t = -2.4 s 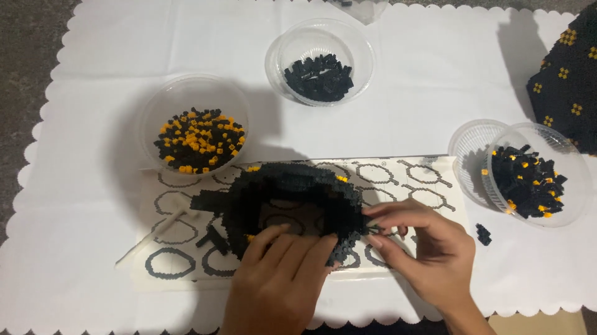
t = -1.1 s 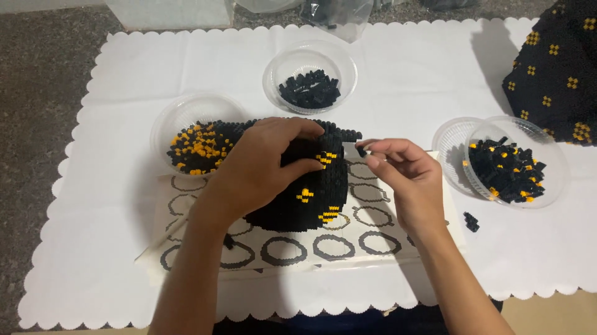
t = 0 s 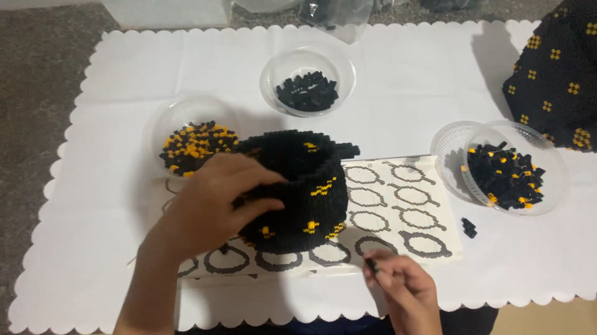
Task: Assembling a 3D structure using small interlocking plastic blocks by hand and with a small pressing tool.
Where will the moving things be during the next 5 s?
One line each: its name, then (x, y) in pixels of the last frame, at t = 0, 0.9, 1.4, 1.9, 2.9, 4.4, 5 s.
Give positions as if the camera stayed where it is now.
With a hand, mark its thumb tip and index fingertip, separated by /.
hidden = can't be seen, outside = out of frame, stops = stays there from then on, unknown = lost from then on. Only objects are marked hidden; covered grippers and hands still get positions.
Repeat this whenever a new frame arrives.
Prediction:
hollow black and yellow block structure: (291, 191) (285, 171) (284, 176) (289, 187) (283, 207) stops
small black block piece: (372, 265) (381, 254) (381, 247) (388, 203) (345, 207) (338, 195) hidden
left hand: (281, 206)/(283, 183) (268, 144)/(277, 129) (267, 154)/(275, 140) (277, 187)/(285, 172) (279, 247)/(284, 236) (274, 240)/(285, 232) (273, 252)/(281, 233)
right hand: (381, 275)/(377, 271) (389, 266)/(385, 250) (391, 253)/(381, 242) (396, 213)/(393, 203) (349, 217)/(347, 205) (347, 208)/(342, 207) (353, 212)/(337, 206)

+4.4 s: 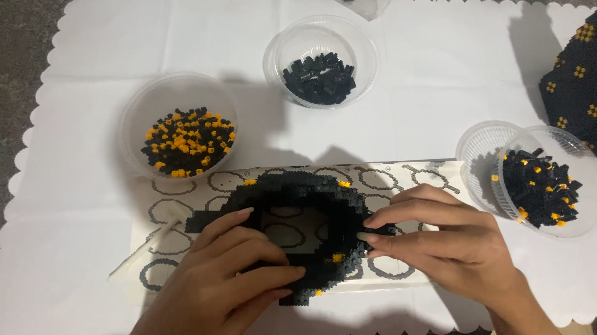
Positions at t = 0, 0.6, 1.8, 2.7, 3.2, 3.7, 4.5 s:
hollow black and yellow block structure: (293, 233) (293, 234) (297, 245) (300, 249) (296, 241) (298, 246) (295, 243)
small white plastic mallet: (147, 245) (147, 245) (341, 267) (359, 277) (362, 278) (351, 267) (146, 299)
left hand: (284, 283)/(298, 274) (282, 297)/(293, 274) (295, 313)/(309, 283) (291, 321)/(333, 272) (290, 328)/(333, 276) (273, 314)/(322, 266) (136, 326)/(194, 265)
right hand: (379, 249)/(372, 246) (389, 258)/(366, 246) (365, 270)/(367, 238) (368, 274)/(372, 232) (338, 298)/(381, 206) (318, 329)/(374, 197) (310, 299)/(369, 198)

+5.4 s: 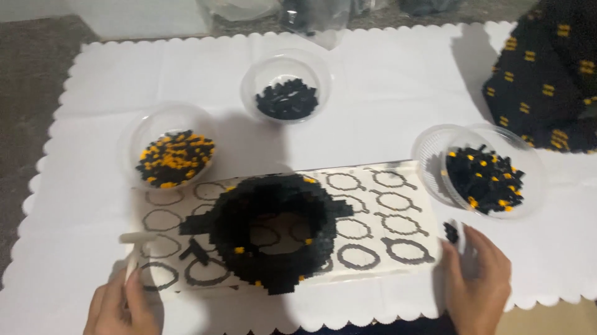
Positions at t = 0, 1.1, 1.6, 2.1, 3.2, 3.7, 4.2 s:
stepped black block cluster: (451, 233) (399, 281) (406, 281) (404, 260) (409, 255) hidden hidden
left hand: (133, 273)/(134, 260) (390, 292)/(401, 265) (406, 285)/(409, 281) (405, 260)/(407, 252) (414, 258)/(415, 256) (410, 258)/(421, 255) (398, 272)/(422, 254)
right hand: (446, 244)/(464, 229) (413, 295)/(408, 249) (411, 289)/(408, 267) (408, 265)/(410, 248) (414, 262)/(408, 249) (411, 264)/(408, 252) (410, 263)/(404, 257)

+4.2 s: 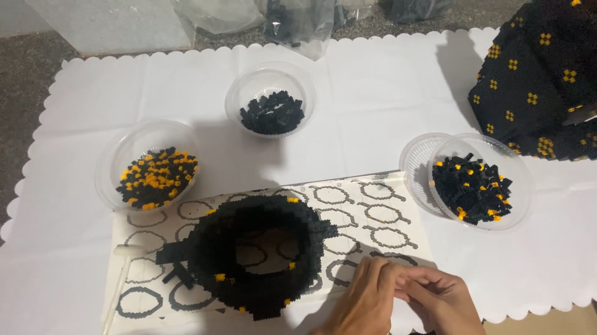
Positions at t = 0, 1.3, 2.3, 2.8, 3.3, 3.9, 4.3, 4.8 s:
stepped black block cluster: hidden (406, 275) (368, 327) (362, 334) (353, 284) (345, 287) (347, 271) (336, 260)
left hand: (387, 293)/(410, 275) (391, 291)/(396, 289) (360, 331)/outside outside (322, 269)/(309, 241) (314, 274)/(317, 249) (314, 275)/(318, 256) (317, 258)/(315, 241)
right hand: (401, 280)/(395, 273) (412, 279)/(406, 269) outside/(366, 316) outside/(364, 324) (364, 285)/(364, 278) (358, 293)/(354, 277) (356, 277)/(357, 266) (345, 267)/(347, 255)

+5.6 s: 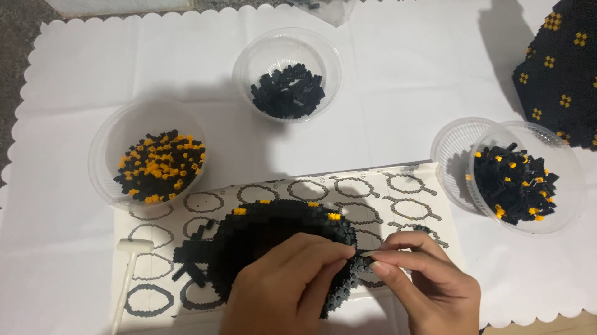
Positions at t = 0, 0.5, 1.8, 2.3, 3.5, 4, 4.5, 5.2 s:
small white plastic mallet: (126, 284) (126, 284) (126, 284) (126, 284) (342, 298) (339, 302) (343, 309) (321, 319)
left hand: (336, 256)/(351, 251) (343, 259)/(355, 254) (350, 259)/(356, 259) (246, 273)/(263, 268) (304, 321)/(320, 293) (302, 322)/(320, 292) (303, 320)/(317, 292) (279, 222)/(290, 170)
right hand: (374, 266)/(374, 256) (372, 266)/(372, 260) (372, 266)/(371, 260) (373, 275)/(374, 256) (368, 282)/(379, 224) (369, 283)/(378, 227) (370, 282)/(379, 227) (381, 282)/(394, 224)

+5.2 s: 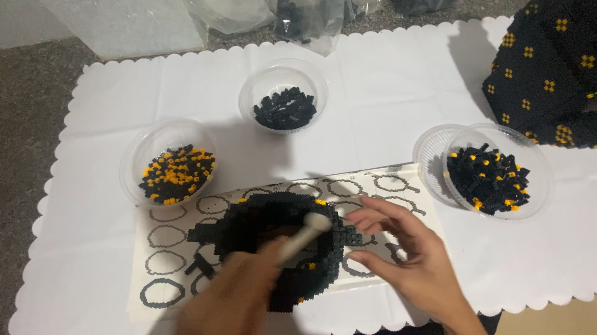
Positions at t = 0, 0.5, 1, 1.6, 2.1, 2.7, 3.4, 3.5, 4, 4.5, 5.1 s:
small white plastic mallet: (297, 242) (145, 269) (283, 271) (344, 253) (207, 259) (139, 262) (136, 277) stops
small black block fragment: hidden (404, 231) (404, 231) (404, 231) (404, 231) (402, 230) (388, 297) (388, 289) (396, 305) hidden hidden
left hand: (269, 183)/(277, 147) (131, 296)/(135, 281) (273, 307)/(284, 256) (307, 266)/(322, 247) unknown
right hand: (361, 253)/(370, 204) (409, 246)/(408, 231) (368, 275)/(392, 217) (352, 261)/(374, 203) (417, 243)/(417, 220) (406, 242)/(403, 225) (396, 302)/(391, 282) (403, 292)/(394, 277) (399, 309)/(397, 288) (402, 312)/(388, 297) (407, 299)/(398, 299)

